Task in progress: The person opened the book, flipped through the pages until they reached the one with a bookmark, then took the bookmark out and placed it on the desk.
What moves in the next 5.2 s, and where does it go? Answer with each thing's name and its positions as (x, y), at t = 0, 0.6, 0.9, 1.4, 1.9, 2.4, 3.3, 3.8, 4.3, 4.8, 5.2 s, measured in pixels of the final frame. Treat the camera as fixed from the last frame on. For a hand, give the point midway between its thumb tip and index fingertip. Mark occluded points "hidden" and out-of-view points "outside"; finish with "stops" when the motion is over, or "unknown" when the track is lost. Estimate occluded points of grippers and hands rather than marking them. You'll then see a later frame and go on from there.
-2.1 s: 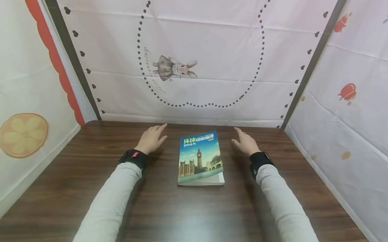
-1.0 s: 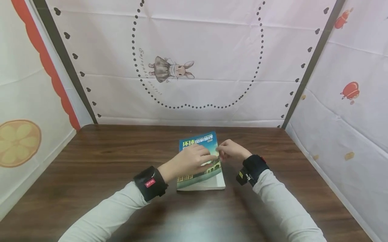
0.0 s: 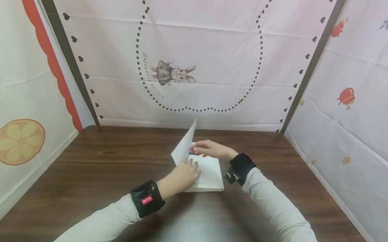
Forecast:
paperback book with Big Ben cover: (199, 165) (184, 164) (181, 164) stops
left hand: (190, 175) (173, 180) (169, 182) (173, 182) (180, 184) (173, 176) (149, 158) (169, 181) (169, 180) (177, 189) (174, 179)
right hand: (185, 150) (204, 176) (204, 182) (207, 177) (196, 160) (194, 157) (207, 177) (204, 182) (208, 178) (204, 162) (198, 156)

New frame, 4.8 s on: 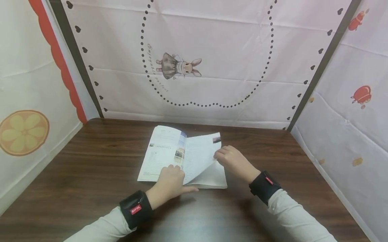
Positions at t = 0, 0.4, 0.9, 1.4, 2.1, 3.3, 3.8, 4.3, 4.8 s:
left hand: (180, 186) (177, 176) (169, 163) (153, 150) (174, 175) (180, 183) (179, 173) (159, 149) (159, 158)
right hand: (208, 159) (203, 153) (204, 156) (208, 175) (208, 175) (201, 161) (202, 151) (206, 173) (206, 178)

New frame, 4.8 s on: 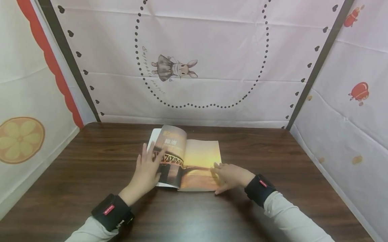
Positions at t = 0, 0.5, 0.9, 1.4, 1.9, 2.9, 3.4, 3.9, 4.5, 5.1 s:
cream illustrated paper bookmark: hidden hidden hidden hidden hidden (185, 167) (185, 167) (185, 167) (184, 168) (222, 161)
left hand: (156, 161) (172, 175) (173, 174) (174, 183) (176, 181) (171, 179) (169, 181) stops
right hand: (204, 180) (204, 179) (207, 176) (200, 158) (196, 153) (201, 175) (201, 177) (187, 163) (180, 167) (217, 161)

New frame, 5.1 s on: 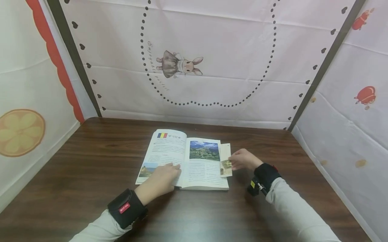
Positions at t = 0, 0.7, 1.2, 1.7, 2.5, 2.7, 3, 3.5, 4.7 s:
cream illustrated paper bookmark: (226, 160) (234, 166) (235, 180) stops
left hand: (169, 179) (170, 178) (170, 178) (175, 183) (181, 179) (177, 173) (163, 161) (164, 154) (181, 175)
right hand: (220, 160) (228, 165) (207, 173) (203, 177) (198, 161) (192, 154) (200, 158) (204, 177) (199, 157)

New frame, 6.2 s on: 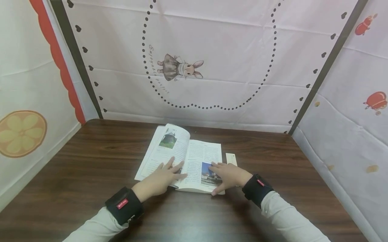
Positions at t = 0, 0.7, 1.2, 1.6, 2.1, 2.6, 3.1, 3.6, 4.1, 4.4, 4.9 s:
right hand: (202, 180) (202, 179) (204, 180) (205, 173) (198, 163) (203, 159) (205, 177) (202, 180) (202, 179) (205, 176) (200, 164)

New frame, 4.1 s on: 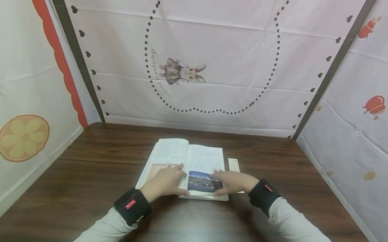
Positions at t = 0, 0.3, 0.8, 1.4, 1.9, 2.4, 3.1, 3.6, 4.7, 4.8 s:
left hand: (181, 184) (182, 184) (185, 179) (177, 173) (163, 154) (175, 180) (181, 185) (183, 186) (173, 162) (167, 154)
right hand: (204, 184) (207, 181) (202, 169) (202, 157) (204, 184) (204, 185) (204, 185) (207, 179) (202, 169) (203, 175)

